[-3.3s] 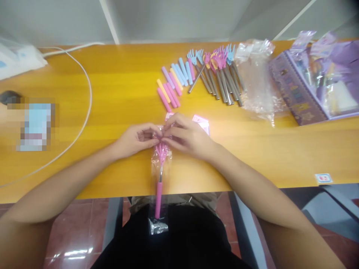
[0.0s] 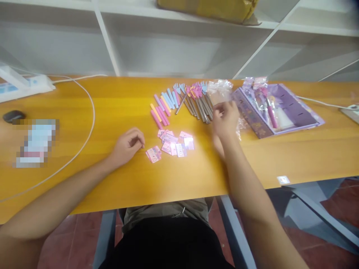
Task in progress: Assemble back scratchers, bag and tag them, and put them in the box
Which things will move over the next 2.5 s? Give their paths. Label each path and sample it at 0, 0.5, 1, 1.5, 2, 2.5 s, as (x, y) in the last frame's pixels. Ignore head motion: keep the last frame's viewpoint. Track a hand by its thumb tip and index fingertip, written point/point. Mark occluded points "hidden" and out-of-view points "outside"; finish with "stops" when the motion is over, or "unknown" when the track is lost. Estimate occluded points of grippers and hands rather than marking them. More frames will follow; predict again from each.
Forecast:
metal scratcher shaft with pink claw: hidden hidden hidden hidden (205, 101) (210, 95)
left hand: (142, 143)/(143, 145) (141, 143)/(145, 144) (140, 142)/(145, 144) (139, 140)/(145, 144) (155, 119)/(159, 112) (156, 119)/(155, 115)
right hand: (219, 111)/(214, 110) (205, 115)/(201, 111) (201, 113)/(201, 109) (202, 112)/(203, 112) (203, 110)/(204, 113) (205, 110)/(208, 115)

